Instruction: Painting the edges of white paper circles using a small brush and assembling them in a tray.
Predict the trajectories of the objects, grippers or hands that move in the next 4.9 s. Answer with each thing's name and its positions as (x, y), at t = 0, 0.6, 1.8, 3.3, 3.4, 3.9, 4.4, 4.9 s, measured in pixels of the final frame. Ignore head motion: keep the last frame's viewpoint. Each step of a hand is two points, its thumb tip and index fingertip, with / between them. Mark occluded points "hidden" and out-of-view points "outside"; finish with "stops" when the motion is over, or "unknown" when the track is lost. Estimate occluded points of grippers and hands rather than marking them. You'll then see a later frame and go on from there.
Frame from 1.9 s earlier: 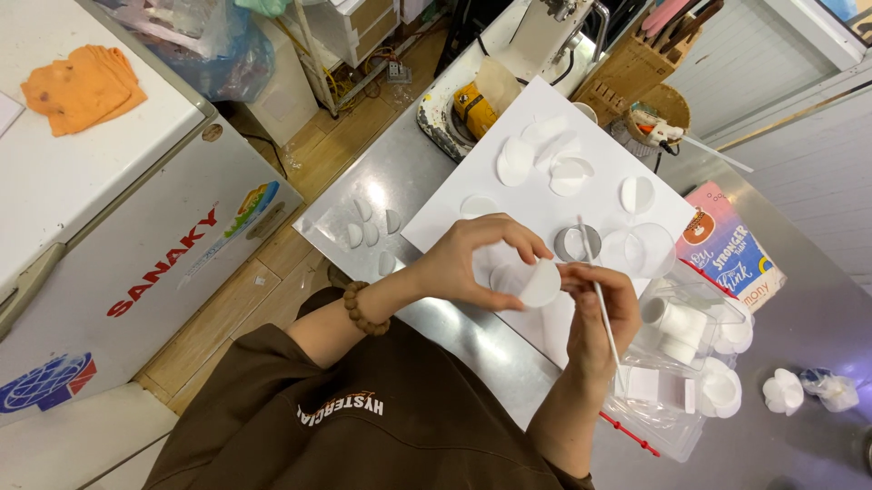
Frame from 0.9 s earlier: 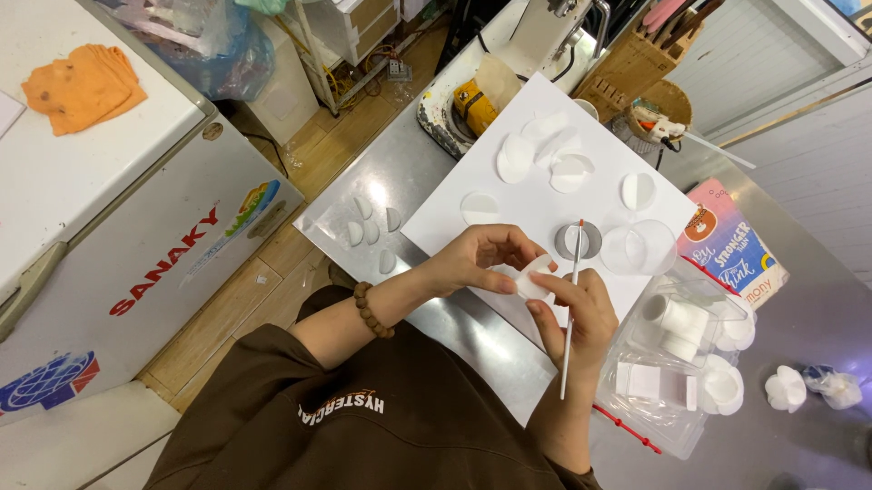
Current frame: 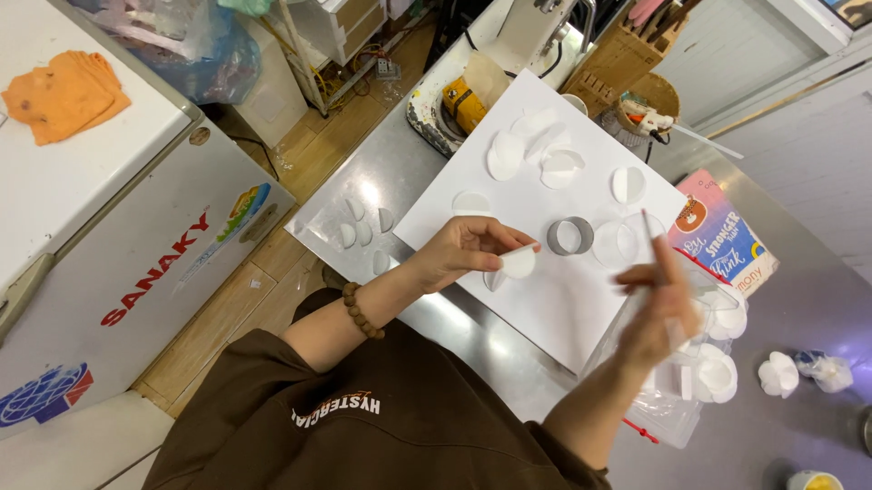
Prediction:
thin white paintbrush: (657, 252) (670, 248) (625, 316) (576, 277) (556, 276) (557, 316) (565, 281) (563, 283)
folded white paper circle: (518, 261) (516, 262) (525, 272) (514, 247) (499, 227) (490, 226) (525, 256) (525, 260)
folded white paper circle: (493, 278) (493, 278) (493, 278) (493, 278) (493, 278) (522, 263) stops
left hand: (500, 265)/(512, 250) (498, 259)/(508, 249) (506, 268)/(520, 257) (498, 248)/(507, 236) (483, 227)/(492, 217) (473, 231)/(484, 216) (502, 277)/(507, 245) (504, 283)/(511, 254)
right hand: (674, 277)/(651, 247) (653, 224)/(654, 242) (596, 291)/(587, 286) (515, 284)/(552, 261) (506, 283)/(542, 259) (505, 284)/(543, 269) (519, 282)/(561, 267) (515, 288)/(560, 270)

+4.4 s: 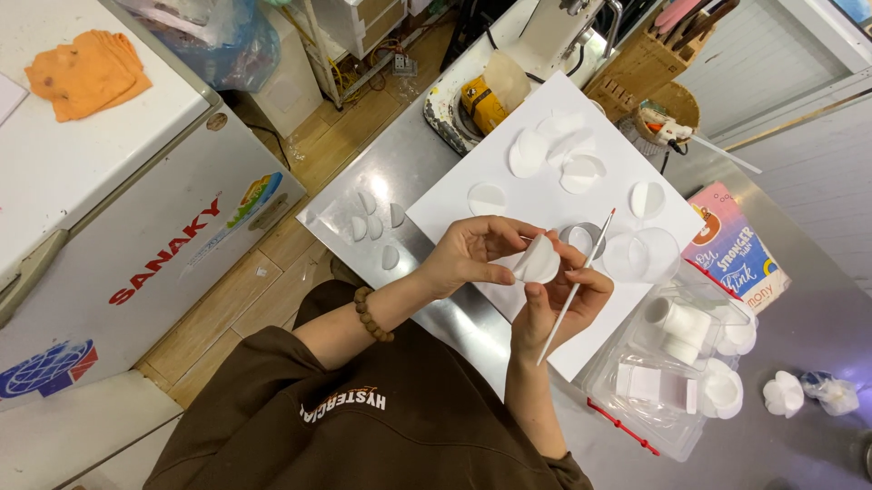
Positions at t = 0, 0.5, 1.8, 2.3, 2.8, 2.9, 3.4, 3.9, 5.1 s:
thin white paintbrush: (576, 287) (574, 289) (579, 309) (570, 312) (686, 252) (682, 243) (677, 239) (636, 341) (630, 360)
folded white paper circle: (537, 260) (536, 264) (544, 287) (535, 248) (514, 241) (514, 243) (515, 249) (528, 275) (529, 282)
left hand: (512, 280)/(518, 248) (514, 287)/(523, 257) (539, 296)/(552, 286) (524, 246)/(532, 229) (507, 237)/(518, 223) (507, 238)/(518, 225) (508, 243)/(519, 231) (518, 267)/(536, 256) (520, 271)/(539, 262)
right hand: (530, 287)/(573, 273) (526, 292)/(572, 276) (518, 284)/(558, 300) (539, 292)/(565, 295) (668, 239)/(671, 246) (661, 229)/(669, 237) (663, 223)/(667, 238) (621, 336)/(614, 310) (606, 355)/(596, 333)

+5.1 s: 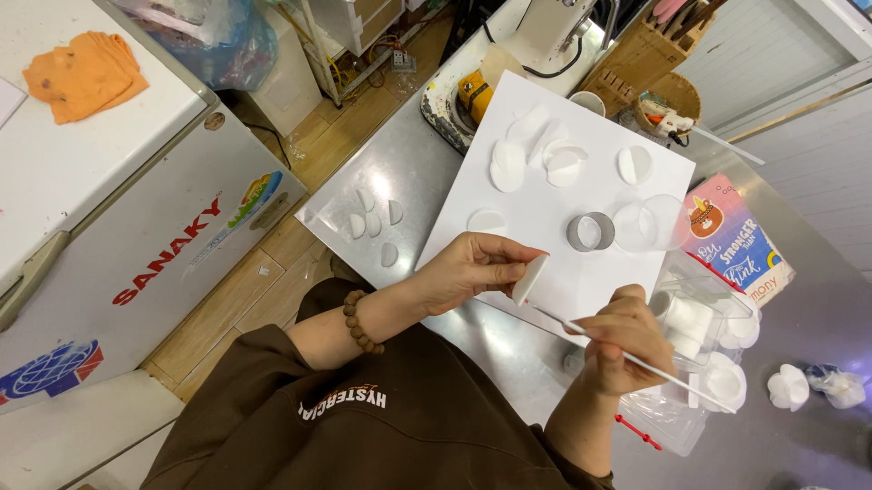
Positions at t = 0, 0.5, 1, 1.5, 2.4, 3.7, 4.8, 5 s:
thin white paintbrush: (631, 357) (636, 355) (632, 356) (591, 309) (635, 354) (617, 297) (607, 301) (608, 295)
folded white paper circle: (529, 279) (530, 280) (531, 281) (505, 293) (602, 299) (573, 254) (560, 264) (559, 254)
left hand: (519, 269)/(538, 259) (521, 270)/(540, 260) (521, 270)/(540, 260) (512, 287)/(523, 271) (560, 168)/(549, 157) (560, 244)/(548, 254) (563, 266)/(567, 256) (562, 252)/(560, 243)
right hand: (606, 352)/(596, 330) (613, 344)/(601, 327) (610, 349)/(596, 326) (548, 296)/(557, 279) (621, 301)/(627, 296) (582, 258)/(594, 260) (571, 266)/(583, 266) (552, 274)/(586, 256)

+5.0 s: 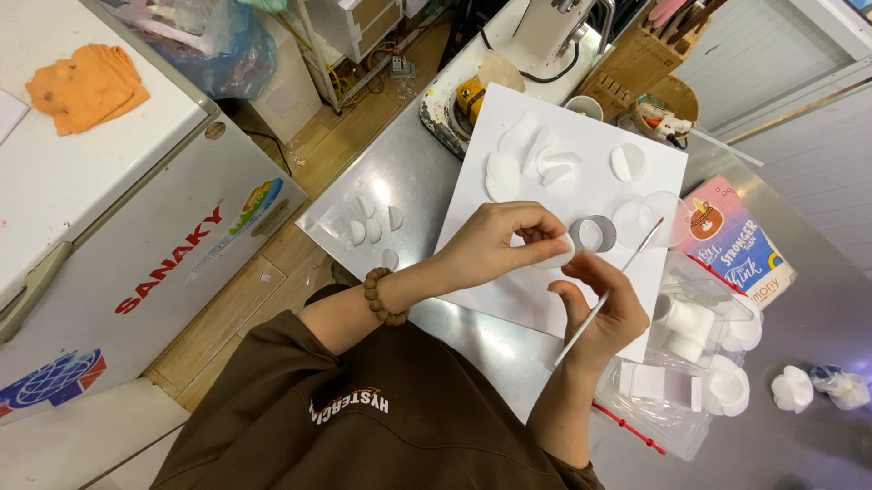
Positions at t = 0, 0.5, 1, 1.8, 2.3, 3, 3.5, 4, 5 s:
thin white paintbrush: (608, 294) (608, 291) (620, 291) (591, 298) (587, 300) (581, 296) (552, 294) (513, 302) (566, 293)
folded white paper circle: (559, 253) (561, 257) (580, 256) (549, 290) (543, 293) (533, 290) (410, 197) (336, 213) hidden
folded white paper circle: (490, 233) (490, 233) (490, 233) (490, 233) (490, 233) (490, 233) (490, 233) (490, 233) (496, 213)
left hand: (562, 251)/(560, 242) (547, 238)/(562, 226) (542, 270)/(554, 255) (528, 332)/(563, 265) (518, 333)/(555, 279) (514, 328)/(546, 273) (419, 225)/(406, 167) (341, 231)/(331, 201) (485, 201)/(481, 195)
right hand: (551, 274)/(585, 255) (571, 262)/(579, 257) (592, 262)/(599, 261) (562, 300)/(569, 296) (561, 306)/(568, 299) (556, 294)/(570, 297) (512, 285)/(526, 291) (476, 298)/(489, 299) (531, 269)/(539, 262)

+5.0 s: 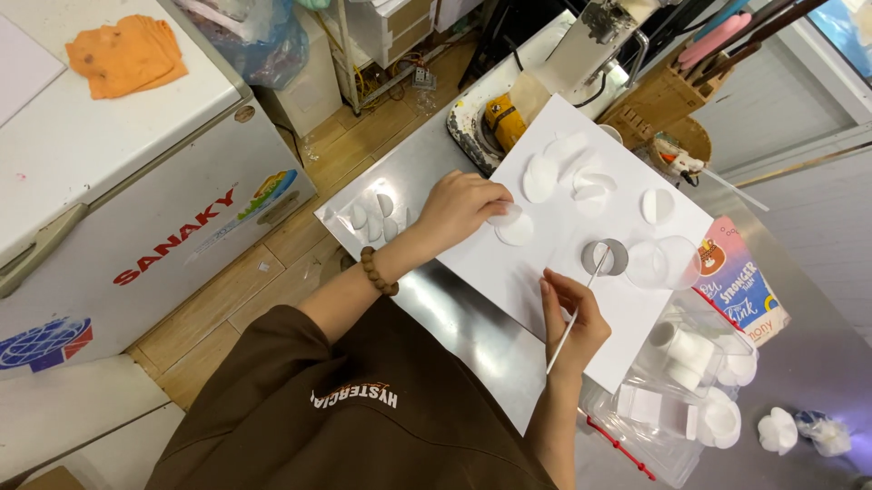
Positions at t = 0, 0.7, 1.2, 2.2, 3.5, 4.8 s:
thin white paintbrush: (578, 309) (587, 314) (592, 312) (629, 342) (622, 321) (600, 311)
folded white paper circle: (514, 226) (511, 220) (522, 213) (583, 298) (580, 301) (563, 286)
white paper circle: hidden (541, 287) (548, 282) (585, 287) hidden hidden
white paper circle: (540, 178) (540, 178) (540, 178) hidden (555, 263) (562, 283)
left hand: (506, 213)/(503, 206) (518, 216)/(507, 205) (514, 211)/(518, 205) (585, 192)/(582, 180) (552, 265)/(559, 251) (546, 298)/(587, 264)
right hand: (545, 283)/(554, 276) (549, 292)/(560, 290) (557, 286)/(563, 283) (597, 309)/(608, 313) (592, 303)/(601, 301) (570, 284)/(575, 282)

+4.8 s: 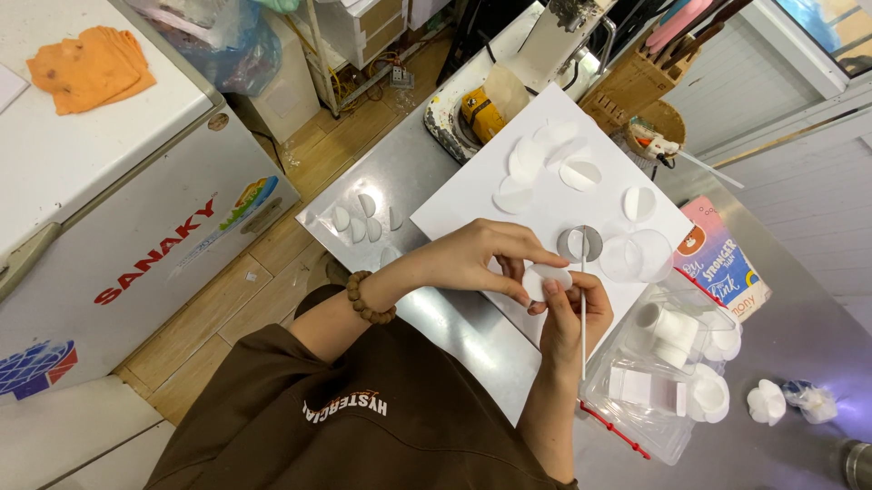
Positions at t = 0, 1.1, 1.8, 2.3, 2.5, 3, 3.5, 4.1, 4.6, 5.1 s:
thin white paintbrush: (583, 305) (582, 305) (581, 305) (592, 323) (590, 316) (589, 319) (597, 330) (657, 305) (709, 266) (683, 276)
folded white paper circle: (546, 282) (538, 282) (532, 282) (543, 301) (542, 291) (535, 291) (524, 295) (508, 277) (468, 265) (480, 270)
left hand: (528, 296)/(566, 260) (513, 300)/(552, 262) (517, 269)/(541, 251) (519, 292)/(535, 273) (527, 291)/(531, 274) (524, 295)/(528, 268) (506, 320)/(514, 275) (489, 288)/(502, 256) (452, 278)/(461, 251) (466, 281)/(473, 254)
right hand: (553, 280)/(558, 278) (556, 286)/(555, 272) (549, 285)/(548, 276) (560, 303)/(563, 288) (543, 297)/(562, 276) (549, 289)/(549, 285) (566, 294)/(558, 268) (661, 327)/(638, 270) (697, 236)/(689, 254) (687, 249)/(681, 264)

